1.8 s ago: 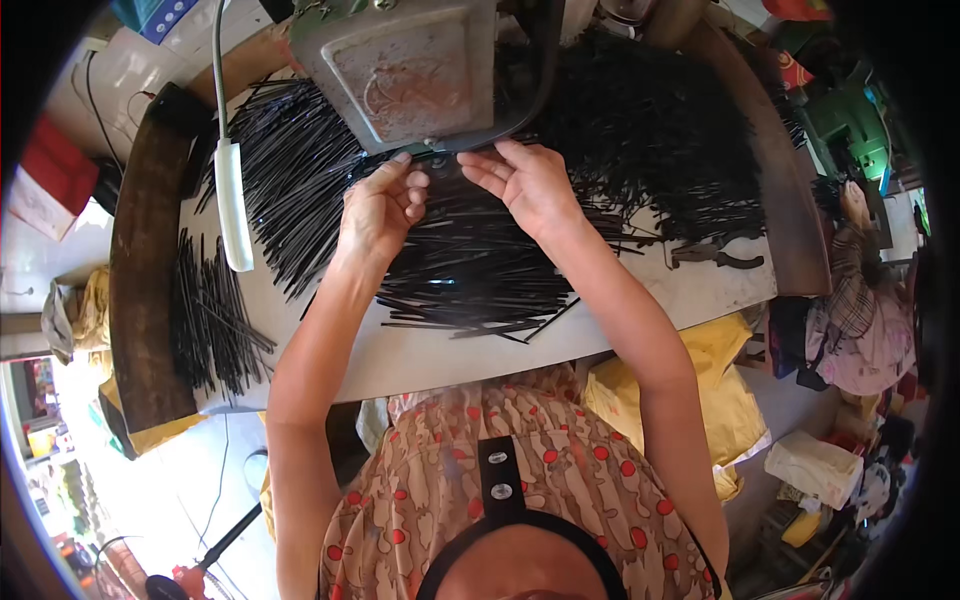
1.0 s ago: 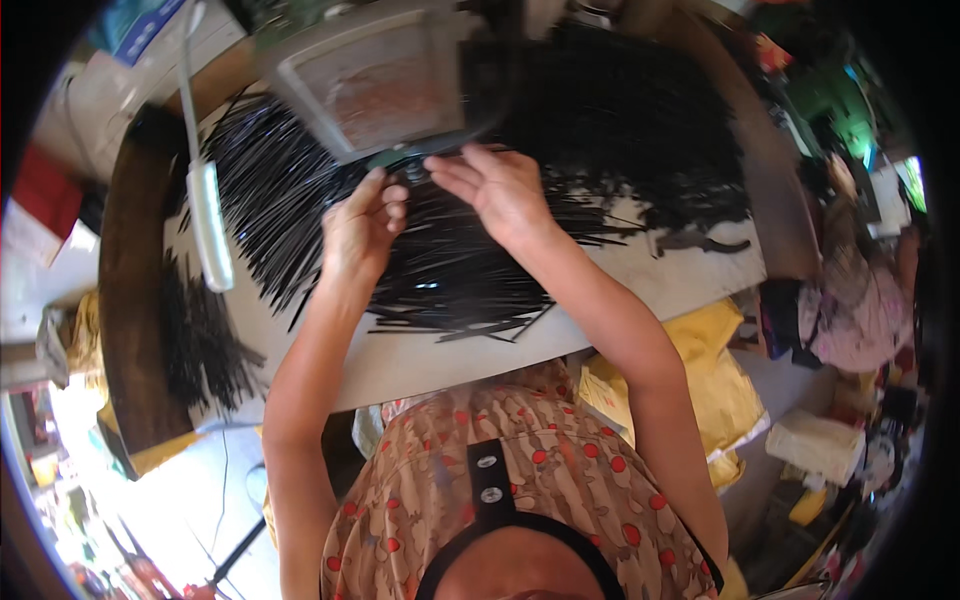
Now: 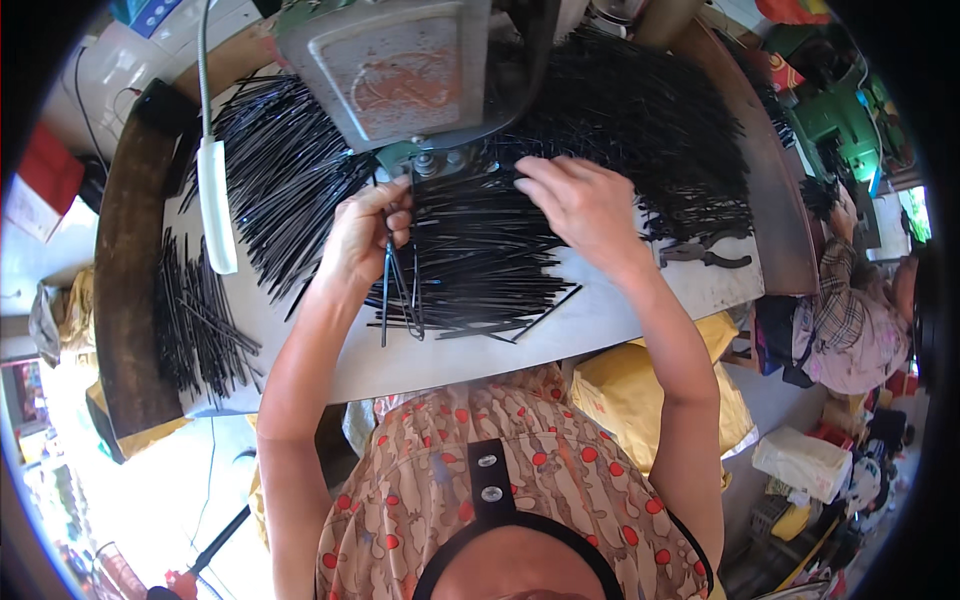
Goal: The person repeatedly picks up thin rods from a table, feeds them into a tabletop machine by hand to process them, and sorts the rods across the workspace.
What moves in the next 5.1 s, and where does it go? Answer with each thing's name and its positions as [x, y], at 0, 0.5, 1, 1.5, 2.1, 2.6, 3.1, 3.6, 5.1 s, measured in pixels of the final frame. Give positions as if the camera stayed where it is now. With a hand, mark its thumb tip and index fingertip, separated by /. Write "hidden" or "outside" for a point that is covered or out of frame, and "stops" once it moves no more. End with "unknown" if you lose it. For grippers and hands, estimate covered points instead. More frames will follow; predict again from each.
black hinged rod assembly: [401, 262] [391, 259] [394, 255] [401, 250] [397, 252] [399, 249] [399, 246] [417, 243] hidden
thin black rod: hidden [514, 233] [512, 228] [509, 240] [504, 250] [473, 258] [468, 259] [467, 258] hidden
left hand: [403, 178]/[399, 191] [414, 192]/[411, 178] [419, 188]/[416, 161] [423, 189]/[420, 161] [420, 190]/[417, 173] [422, 186]/[404, 188] [419, 182]/[401, 186] [432, 179]/[412, 175] [199, 289]/[189, 263]
right hand: [529, 185]/[528, 168] [440, 163]/[438, 169] [440, 161]/[432, 169] [437, 160]/[433, 173] [439, 166]/[437, 180] [436, 171]/[436, 187] [434, 169]/[434, 186] [443, 169]/[443, 187] [577, 198]/[559, 186]

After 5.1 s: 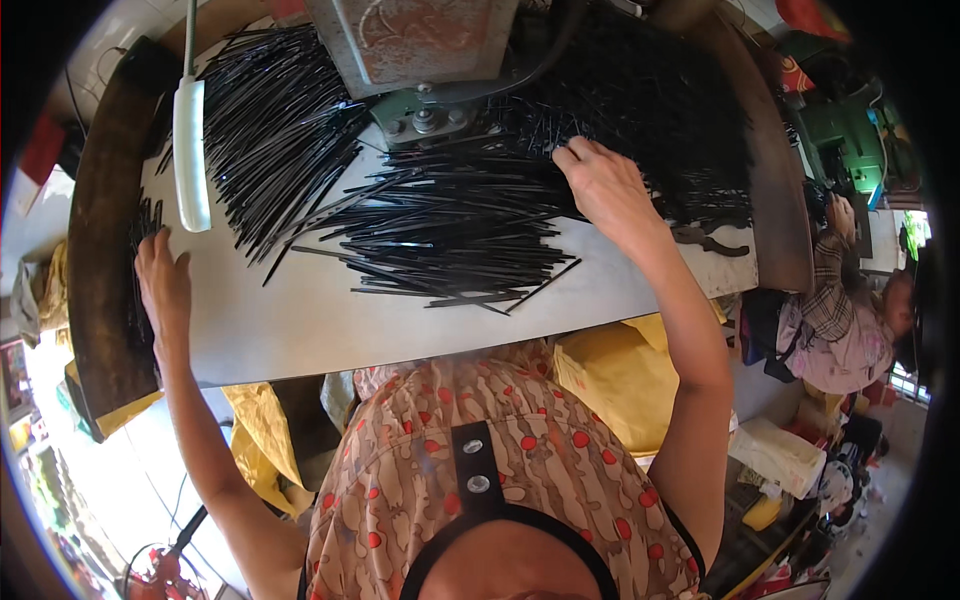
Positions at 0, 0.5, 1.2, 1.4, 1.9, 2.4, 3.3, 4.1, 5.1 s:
black hinged rod assembly: hidden hidden hidden hidden hidden [385, 157] [388, 140] [394, 135] [374, 145]
left hand: [177, 254]/[166, 227] [374, 193]/[375, 181] [434, 209]/[439, 201] [451, 223]/[455, 214] [440, 193]/[442, 172] [380, 174]/[390, 157] [392, 148]/[403, 127] [392, 149]/[406, 125] [363, 162]/[362, 143]
right hand: [585, 173]/[566, 159] [557, 196]/[556, 184] [551, 158]/[544, 145] [564, 161]/[559, 150] [509, 153]/[505, 152] [457, 142]/[454, 148] [450, 126]/[447, 131] [450, 126]/[444, 131] [491, 114]/[482, 119]

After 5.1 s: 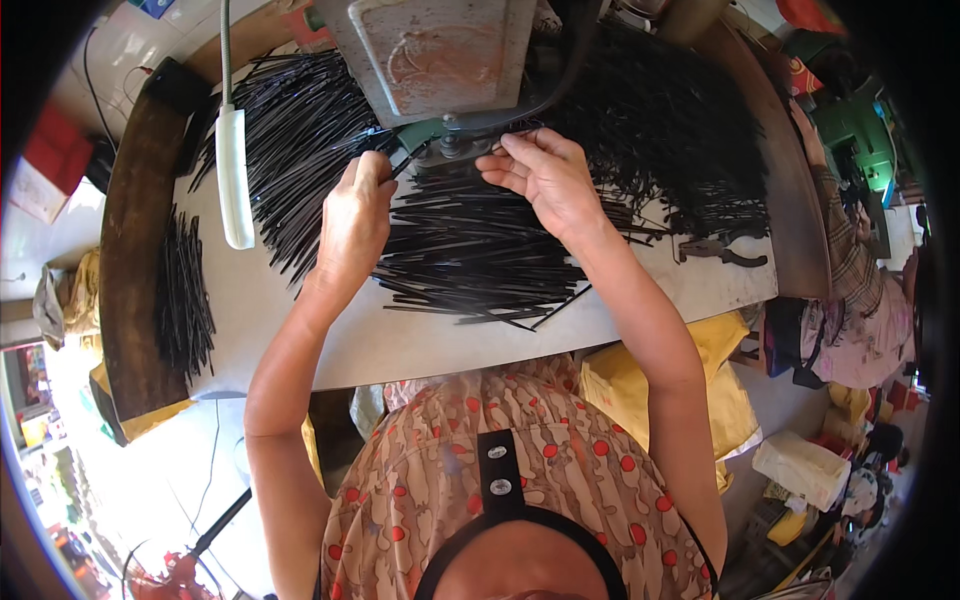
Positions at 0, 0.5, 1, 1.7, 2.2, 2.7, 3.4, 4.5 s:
black hinged rod assembly: [399, 168] [412, 167] [414, 162] [395, 173] [418, 213] [406, 174] [408, 172] [395, 175]
left hand: [389, 185]/[388, 167] [409, 182]/[417, 151] [408, 181]/[416, 149] [386, 191]/[386, 198] [411, 223]/[416, 227] [398, 192]/[400, 169] [401, 192]/[402, 169] [380, 190]/[380, 182]

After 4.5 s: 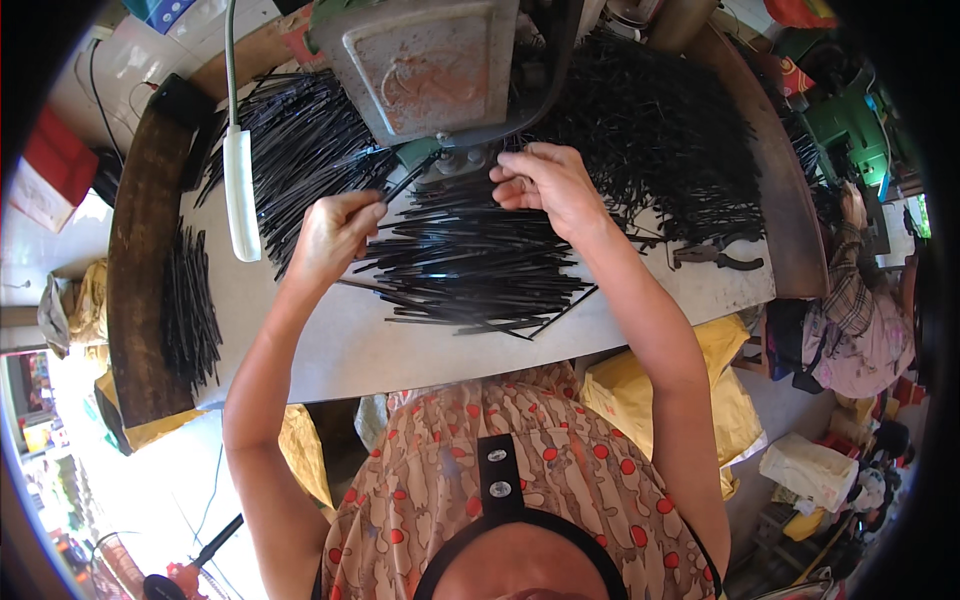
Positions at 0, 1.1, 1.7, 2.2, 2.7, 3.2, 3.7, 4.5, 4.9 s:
black hinged rod assembly: [393, 192] [440, 150] [441, 154] [460, 163] [474, 222] [420, 247] [409, 253] [411, 250] [423, 239]
thin black rod: hidden hidden hidden hidden hidden [533, 211] [527, 231] [508, 261] [472, 256]
left hand: [378, 207]/[379, 199] [407, 145]/[421, 159] [401, 148]/[417, 162] [394, 154]/[408, 163] [413, 177]/[413, 177] [435, 200]/[436, 179] [431, 203]/[431, 163] [435, 197]/[424, 190] [442, 182]/[426, 179]
right hand: [507, 150]/[505, 165] [509, 127]/[493, 133] [506, 130]/[490, 137] [521, 150]/[508, 162] [646, 175]/[648, 165] [481, 174]/[480, 165] [458, 159]/[455, 171] [463, 175]/[460, 187] [448, 166]/[446, 182]

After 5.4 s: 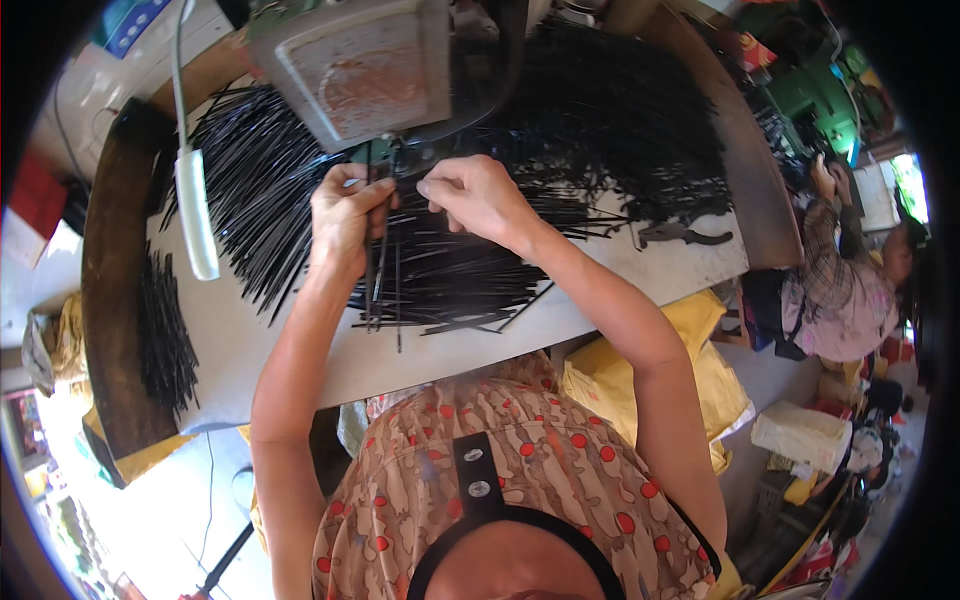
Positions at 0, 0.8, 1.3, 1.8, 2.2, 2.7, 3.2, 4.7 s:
black hinged rod assembly: [375, 244] [197, 349] stops
black hinged rod assembly: hidden hidden hidden [370, 179] [369, 179] [376, 175] [432, 176] [368, 181]
left hand: [390, 178]/[371, 174] [264, 263]/[263, 244] [404, 236]/[405, 230] [365, 183]/[368, 170] [371, 185]/[372, 172] [385, 189]/[384, 181] [311, 236]/[311, 229] [367, 195]/[371, 169]
right hand: [428, 182]/[434, 191] [575, 179]/[572, 174] [547, 185]/[546, 176] [419, 172]/[421, 178] [415, 168]/[415, 174] [410, 166]/[411, 177] [432, 150]/[425, 161] [444, 135]/[440, 134]

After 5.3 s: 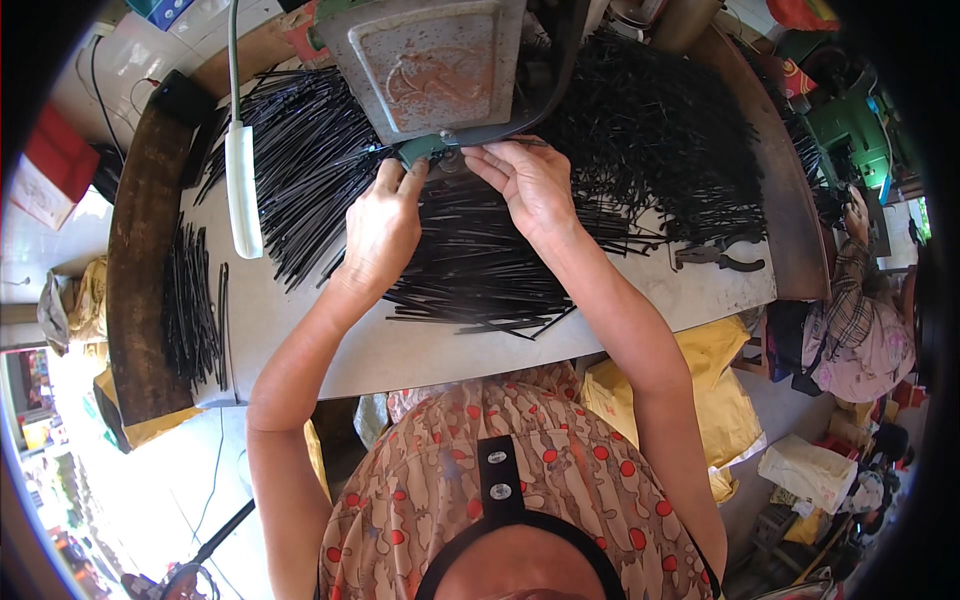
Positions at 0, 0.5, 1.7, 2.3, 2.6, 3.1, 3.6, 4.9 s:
black hinged rod assembly: [420, 168] [391, 227] [438, 150] [433, 159] [459, 174] [431, 242] [408, 252] [404, 250]
thin black rod: hidden hidden hidden hidden hidden hidden [529, 231] [514, 257]
left hand: [410, 189]/[420, 161] [397, 225]/[397, 233] [413, 141]/[423, 148] [403, 141]/[413, 154] [411, 152]/[421, 162] [427, 173]/[427, 191] [430, 188]/[433, 169] [435, 198]/[427, 199]
right hand: [495, 136]/[494, 134] [480, 203]/[489, 207] [521, 130]/[505, 134] [553, 168]/[544, 170] [670, 238]/[665, 221] [607, 178]/[588, 157] [462, 163]/[459, 167] [466, 172]/[463, 186]

